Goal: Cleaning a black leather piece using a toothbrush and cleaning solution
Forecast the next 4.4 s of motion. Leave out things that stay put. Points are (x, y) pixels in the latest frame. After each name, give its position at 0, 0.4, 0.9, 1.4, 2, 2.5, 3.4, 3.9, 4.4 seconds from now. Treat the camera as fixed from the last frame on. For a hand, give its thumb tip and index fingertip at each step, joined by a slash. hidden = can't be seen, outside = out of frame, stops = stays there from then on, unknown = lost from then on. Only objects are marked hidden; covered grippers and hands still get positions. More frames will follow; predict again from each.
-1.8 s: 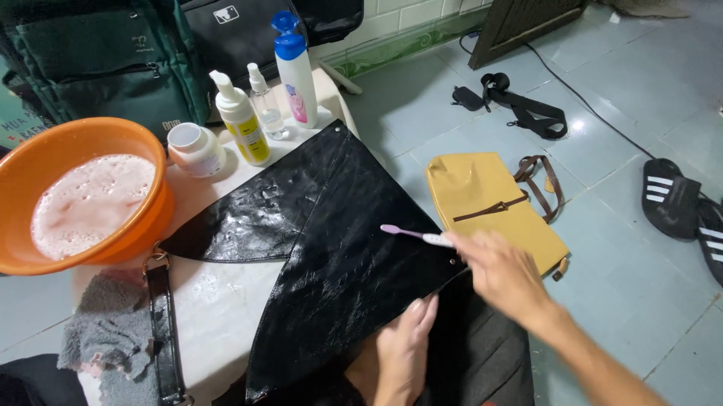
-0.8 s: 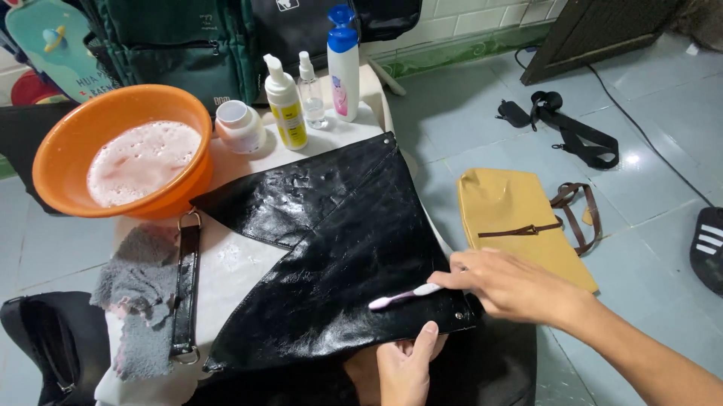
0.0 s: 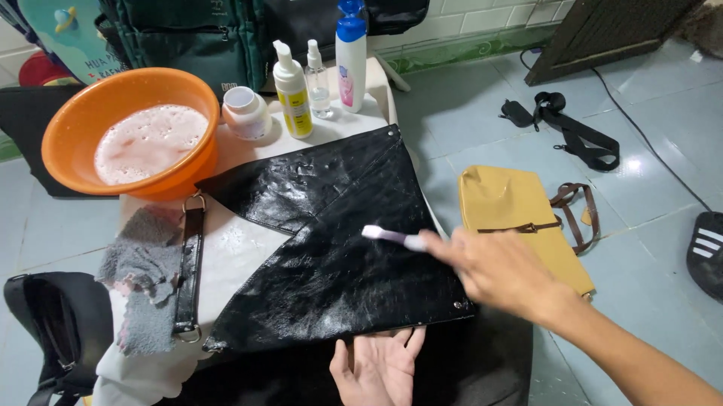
purple and white toothbrush: (411, 241) (389, 315) (392, 238) (408, 275) (430, 279) (440, 234) (462, 243) (464, 257) (456, 213)
left hand: (346, 340)/(375, 291) (312, 349)/(354, 300) (295, 359)/(333, 296) (304, 350)/(336, 295) (331, 326)/(361, 283) (348, 318)/(365, 276) (393, 309)/(404, 293) (419, 304)/(434, 291) (431, 301)/(446, 273)
right hand: (462, 268)/(416, 251) (445, 298)/(400, 288) (430, 264)/(395, 251) (458, 278)/(419, 267) (484, 276)/(438, 266) (490, 258)/(449, 246) (519, 250)/(473, 239) (527, 264)/(479, 257) (511, 226)/(465, 210)

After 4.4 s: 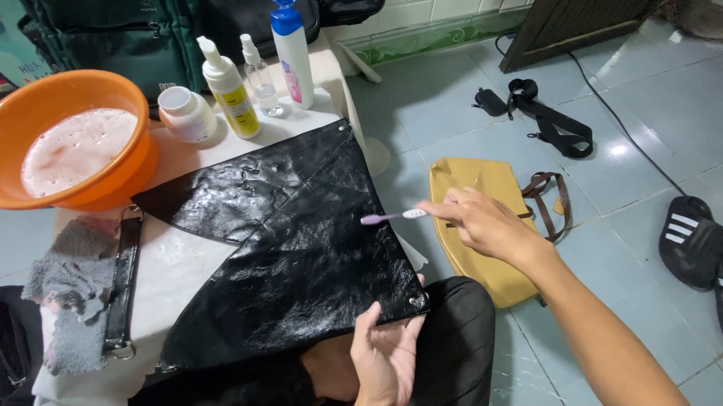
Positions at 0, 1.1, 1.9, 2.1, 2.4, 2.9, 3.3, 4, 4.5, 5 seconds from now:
purple and white toothbrush: (411, 213) (438, 287) (414, 279) (390, 200) (396, 252) (364, 230) (363, 296) (321, 316) (317, 240) (274, 352)
glossy black leather bag: (288, 242) (283, 245) (288, 235) (285, 236) (287, 236) (288, 241) (295, 242) (300, 242) (312, 237) (309, 240)
left hand: (376, 308)/(396, 277) (407, 319)/(400, 301) (374, 330)/(384, 293) (371, 333)/(370, 283) (353, 345)/(350, 293) (349, 358)/(338, 305) (322, 357)/(320, 311) (286, 371)/(276, 326) (285, 366)/(286, 330) (243, 370)/(244, 363)
right hand: (466, 224)/(421, 209) (485, 278)/(444, 273) (449, 267)/(427, 271) (444, 217)/(404, 207) (450, 243)/(412, 243) (409, 249)/(384, 249) (410, 279)/(381, 285) (364, 293)/(329, 291) (357, 277)/(323, 256) (318, 346)/(284, 328)

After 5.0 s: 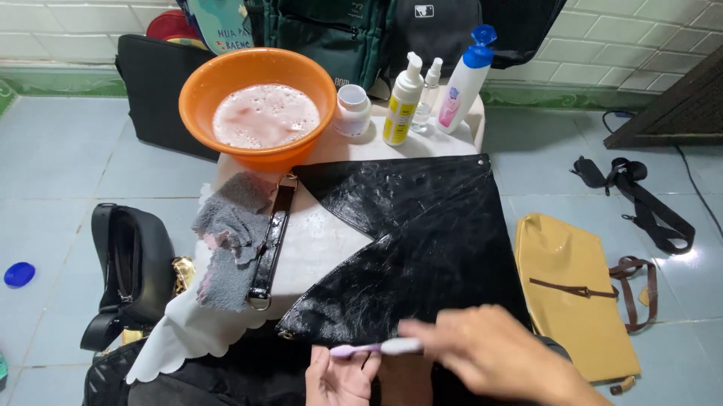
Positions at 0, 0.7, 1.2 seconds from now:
purple and white toothbrush: (390, 346) (393, 274) (356, 321)
left hand: (324, 353)/(328, 347) (301, 340)/(324, 313) (297, 339)/(321, 313)
right hand: (435, 354)/(403, 327) (413, 332)/(392, 291) (394, 353)/(370, 316)

